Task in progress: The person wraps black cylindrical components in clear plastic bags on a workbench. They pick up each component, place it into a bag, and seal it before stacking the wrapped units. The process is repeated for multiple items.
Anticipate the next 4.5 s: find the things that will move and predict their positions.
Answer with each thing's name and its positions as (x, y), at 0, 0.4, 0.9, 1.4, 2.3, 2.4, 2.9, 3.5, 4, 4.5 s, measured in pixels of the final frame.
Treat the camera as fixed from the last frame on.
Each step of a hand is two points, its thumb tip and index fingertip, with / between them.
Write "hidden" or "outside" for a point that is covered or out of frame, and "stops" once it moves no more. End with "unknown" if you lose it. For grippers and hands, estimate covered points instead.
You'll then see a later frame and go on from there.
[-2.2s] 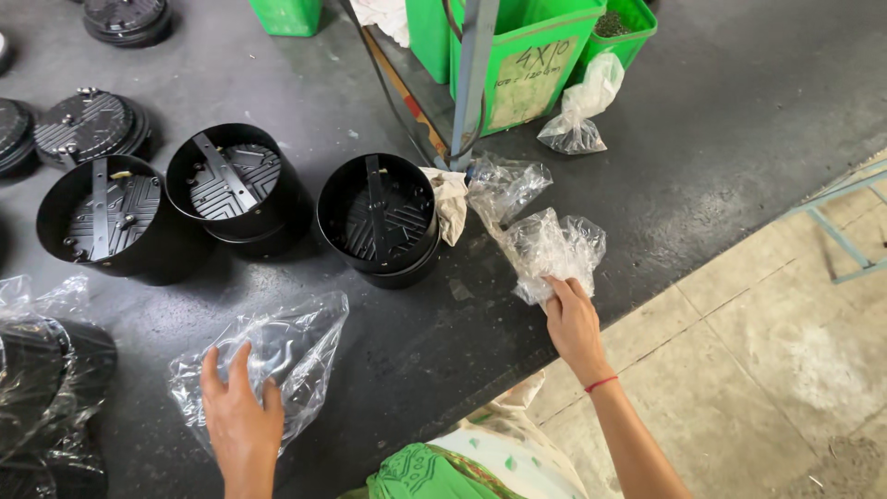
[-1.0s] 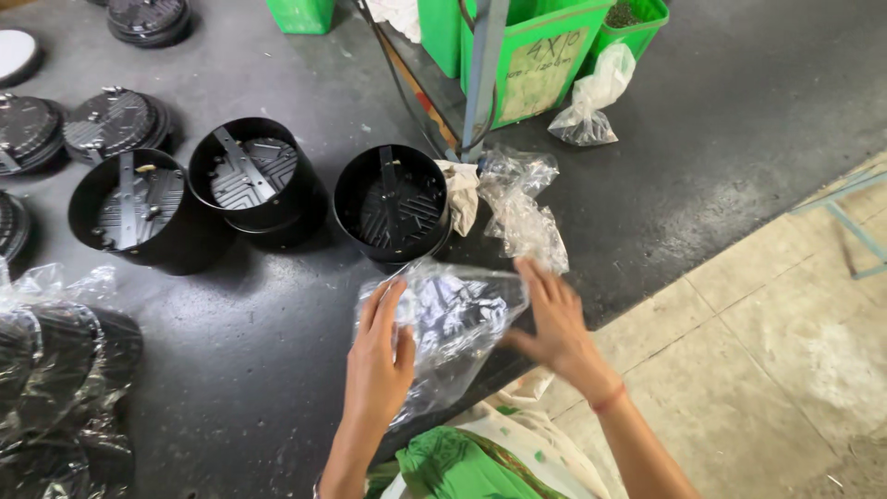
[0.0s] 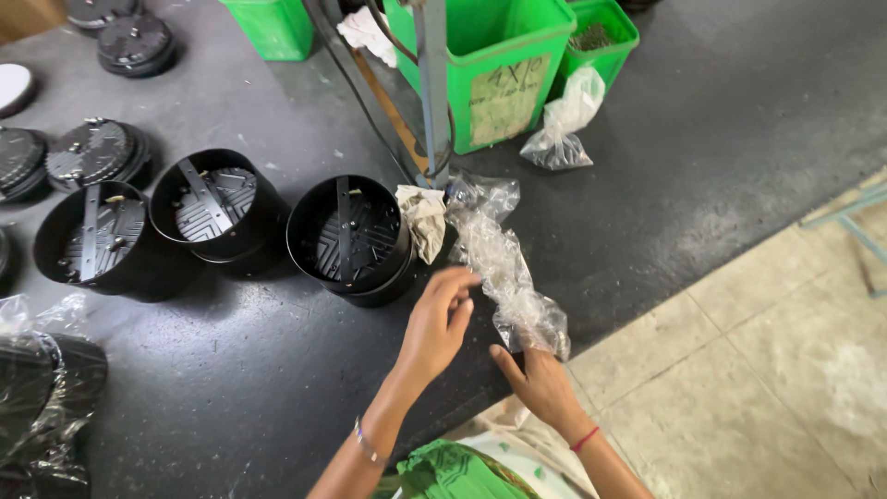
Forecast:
clear plastic bag: (531, 323) (515, 302) (516, 293) (528, 287) stops
clear plastic bag: (484, 197) (496, 191) (453, 123) (244, 359) (228, 387) (241, 381) (266, 375) (264, 377) (292, 378) (228, 407)
left hand: (468, 303)/(477, 280) (503, 185)/(493, 174) (412, 144)/(407, 139) (176, 342)/(170, 332) (314, 421)/(309, 420) (334, 425)/(313, 427) (302, 424)/(295, 420) (352, 413)/(347, 403) (208, 436)/(207, 433) (156, 481)/(137, 482)
right hand: (498, 352)/(516, 315) (489, 323)/(502, 302) (486, 321)/(499, 295) (433, 316)/(420, 269) (328, 343)/(325, 315) (333, 336)/(335, 317) (355, 339)/(364, 314) (272, 406)/(234, 377) (249, 412)/(212, 364) (346, 377)/(323, 308)

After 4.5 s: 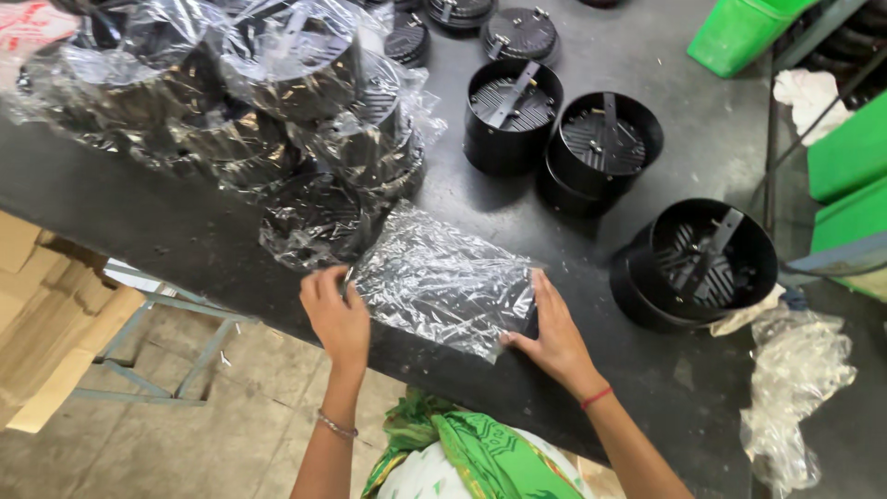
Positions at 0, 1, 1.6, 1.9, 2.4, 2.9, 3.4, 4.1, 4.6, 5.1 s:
clear plastic bag: (443, 281) (439, 276) (431, 290) (436, 291) (438, 288) (441, 287) (444, 290) (485, 253) (494, 246) (458, 267)
black cylindrical light housing: (704, 258) (704, 258) (704, 258) (697, 257) (639, 359) (612, 384) (572, 379) (550, 339) (534, 324) (502, 281)
left hand: (357, 278)/(349, 268) (450, 262)/(434, 232) (513, 346)/(483, 287) (519, 346)/(490, 297) (486, 320)/(482, 318) (494, 325)/(486, 319) (491, 316)/(489, 316) (535, 329)/(533, 321) (468, 345)/(463, 322) (492, 362)/(488, 355)
right hand: (507, 336)/(540, 273) (496, 355)/(493, 348) (687, 302)/(713, 284) (663, 256)/(708, 231) (656, 367)/(658, 327) (615, 392)/(610, 354) (568, 382)/(558, 350) (538, 343)/(550, 328) (563, 382)/(551, 368) (535, 330)/(520, 318)

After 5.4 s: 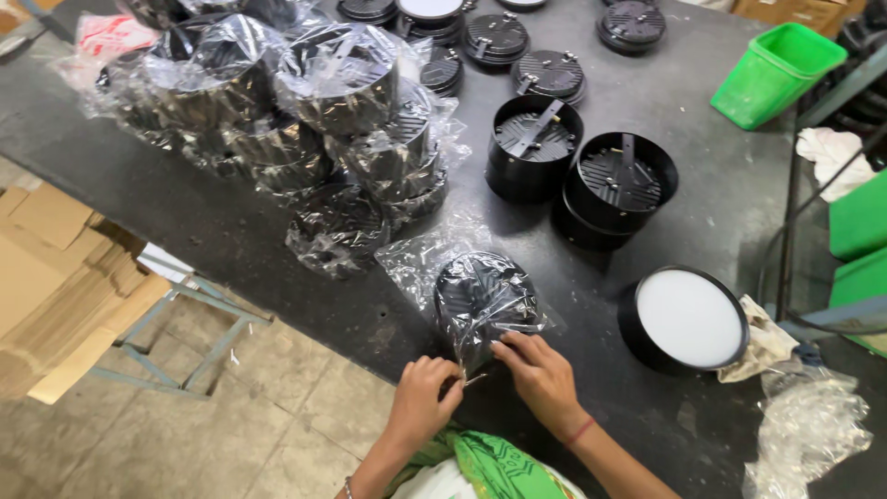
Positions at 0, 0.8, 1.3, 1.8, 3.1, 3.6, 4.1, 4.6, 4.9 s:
clear plastic bag: (787, 478) (787, 478) (787, 478) (787, 478) (787, 478) (787, 478) (777, 474) (737, 470) (729, 473)
clear plastic bag: (811, 416) (811, 416) (811, 416) (811, 416) (811, 416) (811, 416) (796, 418) (767, 399) (769, 409)
clear plastic bag: (464, 284) (468, 297) (450, 264) (449, 256) (342, 233) (307, 226) hidden hidden hidden
black cylindrical light housing: (485, 301) (450, 260) (452, 257) (452, 255) (345, 229) (304, 221) hidden hidden hidden
left hand: (459, 383)/(457, 377) (418, 346)/(421, 296) (443, 293)/(441, 285) (445, 280)/(448, 282) (344, 297)/(301, 270) (324, 281)/(289, 257) (443, 280)/(423, 247) (739, 378)/(773, 335) (774, 365)/(777, 362)
right hand: (517, 357)/(498, 339) (549, 326)/(564, 277) (493, 287)/(496, 279) (472, 311)/(474, 290) (387, 268)/(371, 265) (370, 303)/(364, 276) (774, 465)/(810, 462) (754, 433)/(774, 420) (750, 463)/(774, 446)

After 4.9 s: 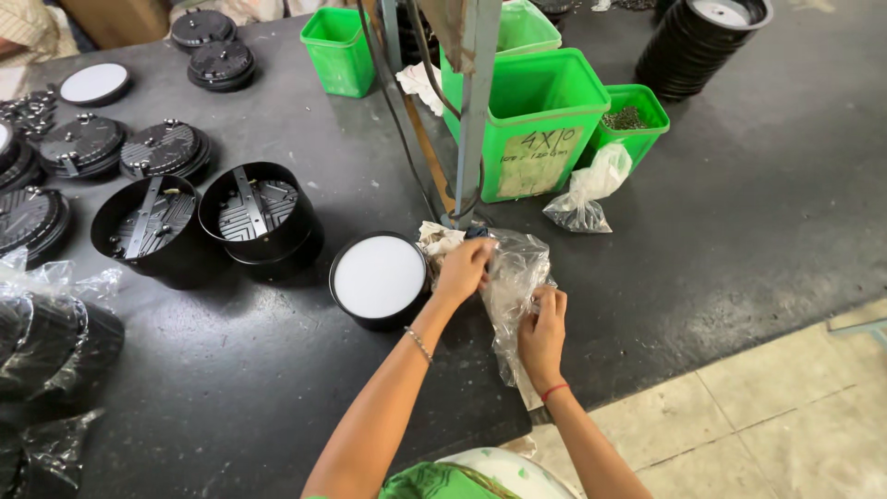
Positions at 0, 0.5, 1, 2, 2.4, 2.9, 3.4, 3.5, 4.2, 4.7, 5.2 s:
clear plastic bag: (516, 340) (508, 308) (496, 284) (486, 254) stops
clear plastic bag: (514, 273) (461, 265) (434, 258) (409, 304) (433, 291) (428, 287) (436, 275) (445, 292) (298, 396) (229, 421) (242, 412)
left hand: (494, 243)/(500, 237) (453, 215)/(450, 218) (403, 223)/(401, 223) (355, 245)/(358, 248) (364, 259)/(368, 252) (355, 265)/(359, 257) (372, 277)/(374, 275) (394, 281)/(396, 284) (227, 388)/(240, 389) (142, 458)/(131, 459) (248, 371)/(218, 346)
right hand: (532, 316)/(534, 294) (502, 328)/(505, 321) (480, 273)/(485, 277) (493, 298)/(476, 276) (482, 281)/(475, 270) (494, 295)/(482, 283) (482, 323)/(489, 264) (477, 316)/(481, 271) (374, 407)/(347, 336) (346, 414)/(322, 394) (360, 403)/(340, 391)

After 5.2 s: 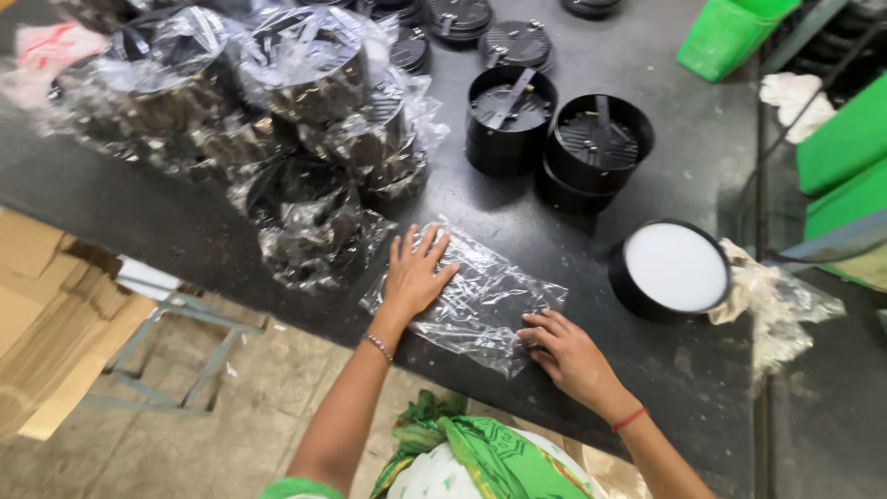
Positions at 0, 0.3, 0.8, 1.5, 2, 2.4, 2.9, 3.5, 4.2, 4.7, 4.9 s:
clear plastic bag: (468, 298) (461, 304) (459, 294) (442, 263) (435, 255) (438, 258) (441, 257) (464, 247) (478, 242) (471, 269) (467, 291)
black cylindrical light housing: (672, 269) (672, 269) (672, 269) (658, 270) (586, 338) (559, 379) (586, 346) (567, 333) (555, 329) (553, 301) (541, 303)
left hand: (461, 265)/(450, 230) (505, 327)/(483, 283) (475, 365)/(495, 317) (479, 310)/(506, 284) (478, 293)/(492, 287) (479, 294)/(497, 274) (483, 298)/(514, 259) (523, 306)/(552, 281) (479, 342)/(469, 322) (512, 357)/(509, 351) (547, 366)/(537, 363)
right hand: (536, 353)/(525, 333) (552, 364)/(551, 352) (527, 338)/(532, 301) (697, 262)/(714, 249) (625, 320)/(628, 306) (611, 342)/(599, 341) (612, 393)/(605, 367) (552, 401)/(537, 382) (596, 330)/(606, 314) (602, 303)/(600, 303) (590, 299)/(594, 294)

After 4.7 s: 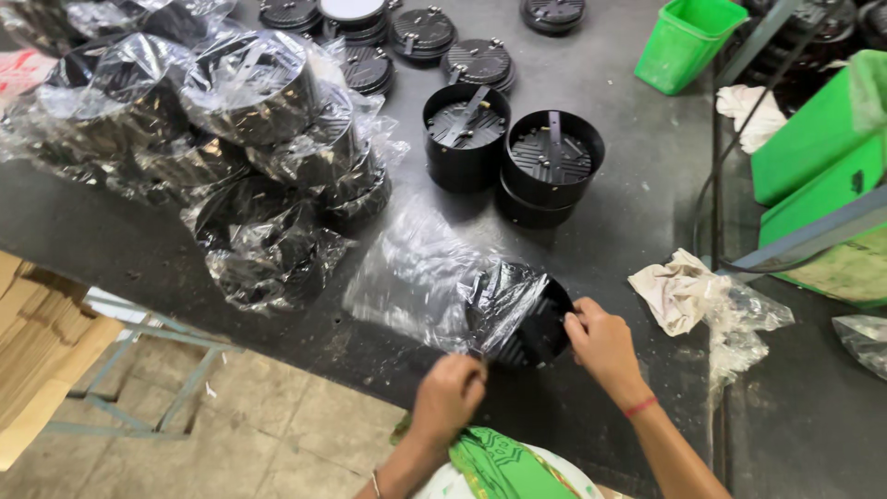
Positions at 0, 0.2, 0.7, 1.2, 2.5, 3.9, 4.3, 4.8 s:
clear plastic bag: (437, 284) (431, 307) (420, 316) (425, 323) (440, 287) (416, 268) stops
black cylindrical light housing: (517, 315) (505, 317) (504, 338) (494, 336) (428, 265) (417, 267) stops
left hand: (479, 372)/(476, 367) (511, 381)/(501, 378) (552, 291)/(541, 294) (498, 283)/(495, 277) (443, 377)/(433, 380) (421, 319)/(423, 310) (405, 283)/(402, 275) (444, 322)/(426, 305)
right hand: (568, 316)/(568, 315) (557, 311)/(561, 306) (552, 319)/(555, 313) (546, 378)/(550, 341) (459, 340)/(446, 318) (475, 287)/(476, 281) (440, 319)/(440, 292) (446, 311)/(441, 292)

